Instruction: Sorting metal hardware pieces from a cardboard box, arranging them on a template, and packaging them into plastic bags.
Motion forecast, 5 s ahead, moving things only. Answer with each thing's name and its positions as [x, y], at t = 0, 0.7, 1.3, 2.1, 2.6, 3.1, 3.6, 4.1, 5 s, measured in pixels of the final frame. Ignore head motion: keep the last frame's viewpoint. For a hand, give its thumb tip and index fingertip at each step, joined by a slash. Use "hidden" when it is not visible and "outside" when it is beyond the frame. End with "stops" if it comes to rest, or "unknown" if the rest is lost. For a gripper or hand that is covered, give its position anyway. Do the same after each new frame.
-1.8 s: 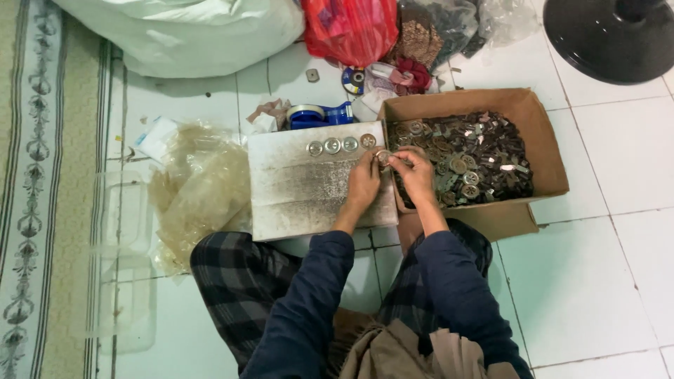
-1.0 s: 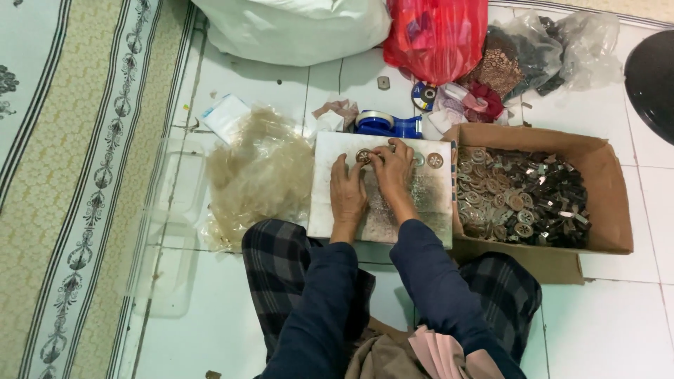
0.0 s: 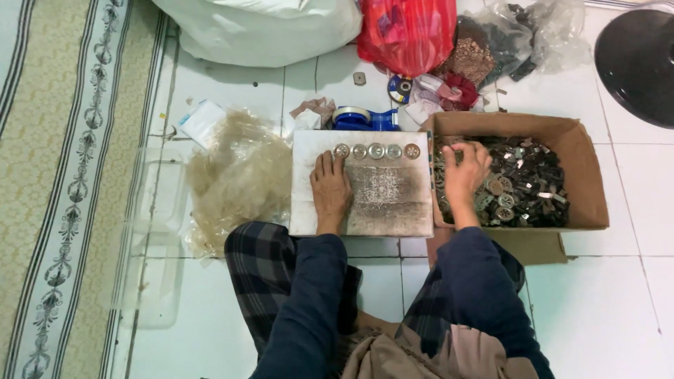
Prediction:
silver round metal disc: hidden hidden hidden hidden hidden [475, 193] [479, 190] [415, 178] [340, 170]
left hand: [346, 171]/[342, 155] [458, 175]/[462, 165] [449, 212]/[446, 181] [447, 207]/[450, 199] [461, 197]/[468, 191] [475, 200]/[471, 195] [478, 191]/[473, 193] [408, 176]/[408, 175] [338, 171]/[330, 166]
right hand: [443, 149]/[454, 151] [485, 192]/[489, 190] [481, 192]/[482, 190] [473, 209]/[470, 201] [480, 197]/[481, 192] [481, 195]/[483, 192] [477, 192]/[481, 190] [421, 178]/[422, 177] [345, 171]/[355, 171]

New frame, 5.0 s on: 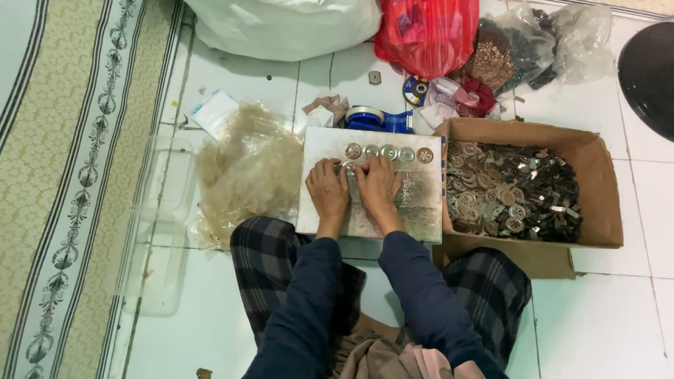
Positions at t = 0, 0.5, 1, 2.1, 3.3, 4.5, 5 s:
silver-brown round metal disc: hidden hidden hidden [485, 204] [407, 176] [376, 168] [379, 169]
left hand: [347, 168]/[340, 163] [341, 165]/[338, 163] [413, 165]/[417, 158] [481, 207]/[482, 197] [406, 179]/[407, 171] [395, 184]/[402, 176] [450, 209]/[450, 212]
right hand: [355, 169]/[365, 169] [388, 160]/[386, 165] [495, 202]/[499, 201] [483, 209]/[487, 204] [408, 177]/[413, 174] [487, 176]/[490, 169] [473, 215]/[470, 206]

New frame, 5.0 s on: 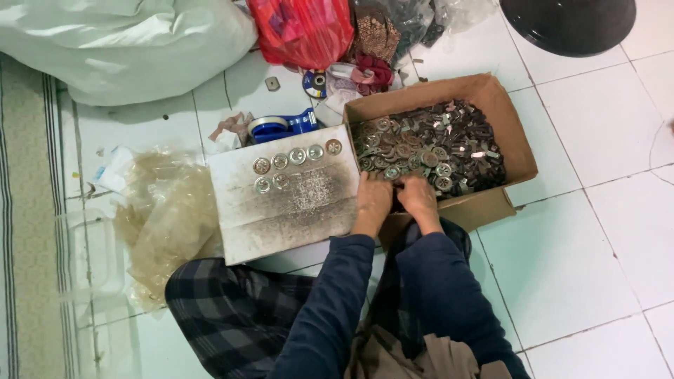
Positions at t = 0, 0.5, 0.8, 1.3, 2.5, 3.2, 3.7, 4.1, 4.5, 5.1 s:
silver round metal disc: hidden [394, 170] [391, 167] [390, 169] [303, 173] stops
left hand: [381, 190]/[384, 193] [391, 165]/[384, 152] [385, 167]/[384, 150] [388, 171]/[394, 163] [306, 189]/[305, 181] [303, 191]/[303, 183] [394, 183]/[395, 183] [386, 186]/[386, 188] [382, 167]/[380, 166] [386, 173]/[386, 168]
right hand: [402, 189]/[399, 181] [400, 170]/[401, 167] [402, 167]/[401, 162] [397, 165]/[401, 164] [307, 171]/[313, 167] [342, 158]/[343, 158] [407, 176]/[406, 171] [401, 190]/[400, 184] [398, 177]/[399, 170] [397, 174]/[400, 170]

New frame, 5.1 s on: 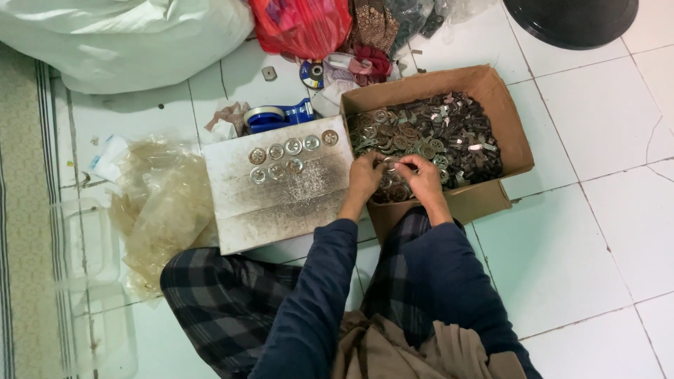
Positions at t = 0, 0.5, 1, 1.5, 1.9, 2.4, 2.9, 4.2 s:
round metal disc: [389, 164] [388, 165] [390, 165] [389, 163] [391, 163] [395, 161] [394, 159] [314, 160]
left hand: [383, 166]/[384, 161] [381, 163]/[387, 160] [388, 157]/[387, 156] [385, 160]/[390, 156] [385, 161]/[392, 154] [386, 156]/[389, 154] [391, 163]/[392, 163] [319, 180]/[316, 164]
right hand: [395, 167]/[398, 164] [397, 167]/[397, 163] [391, 173]/[394, 164] [387, 175]/[390, 158] [388, 176]/[394, 156] [391, 172]/[400, 154] [399, 161]/[402, 157] [350, 140]/[356, 141]

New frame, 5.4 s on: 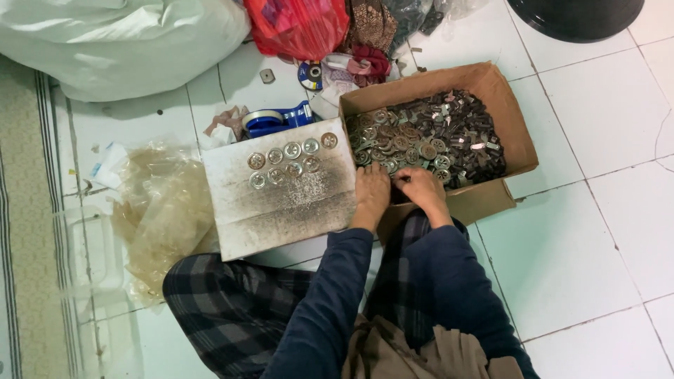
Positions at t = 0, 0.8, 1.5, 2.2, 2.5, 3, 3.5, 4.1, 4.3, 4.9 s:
round metal disc: hidden [391, 171] [331, 157] [329, 163] [323, 172] stops
small clear plastic bag: hidden hidden hidden hidden hidden hidden hidden [216, 255] [226, 254] [240, 274]
left hand: [383, 178]/[380, 175] [394, 174]/[390, 173] [318, 185]/[313, 172] [313, 192]/[310, 177] [266, 222]/[263, 212] [182, 224]/[171, 210] [144, 230]/[143, 230] [153, 248]/[163, 247] [167, 250]/[176, 243] [230, 294]/[226, 288]
right hand: [397, 183]/[396, 179] [397, 169]/[401, 163] [334, 155]/[337, 150] [334, 157]/[337, 157] [300, 193]/[305, 192] [212, 248]/[213, 244] [215, 249]/[214, 243] [251, 262]/[250, 258] [267, 266]/[269, 266] [255, 250]/[255, 240]

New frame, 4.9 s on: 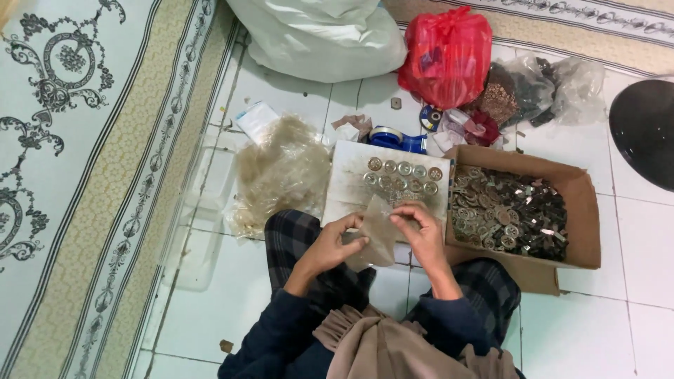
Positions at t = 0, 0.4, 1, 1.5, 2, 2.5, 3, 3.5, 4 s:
silver-brown round metal disc: [385, 182] [385, 182] [385, 182] [385, 182] [385, 182] [385, 182] [386, 177] [386, 171] [387, 164]
small clear plastic bag: [375, 232] [368, 219] [371, 220] [357, 207] [358, 198] [363, 204] [367, 194] stops
left hand: [369, 243]/[364, 237] [348, 215]/[340, 199] [361, 225]/[364, 207] [341, 203]/[340, 185] [346, 190]/[345, 172] [353, 182]/[353, 167] [353, 182]/[354, 165] [354, 176]/[355, 156] [351, 179]/[351, 161]
right hand: [390, 219]/[392, 212] [389, 228]/[392, 225] [370, 232]/[371, 231] [372, 179]/[378, 171] [373, 180]/[378, 179] [370, 187]/[374, 185] [384, 162]/[386, 156] [378, 170]/[386, 160] [387, 164]/[392, 159]

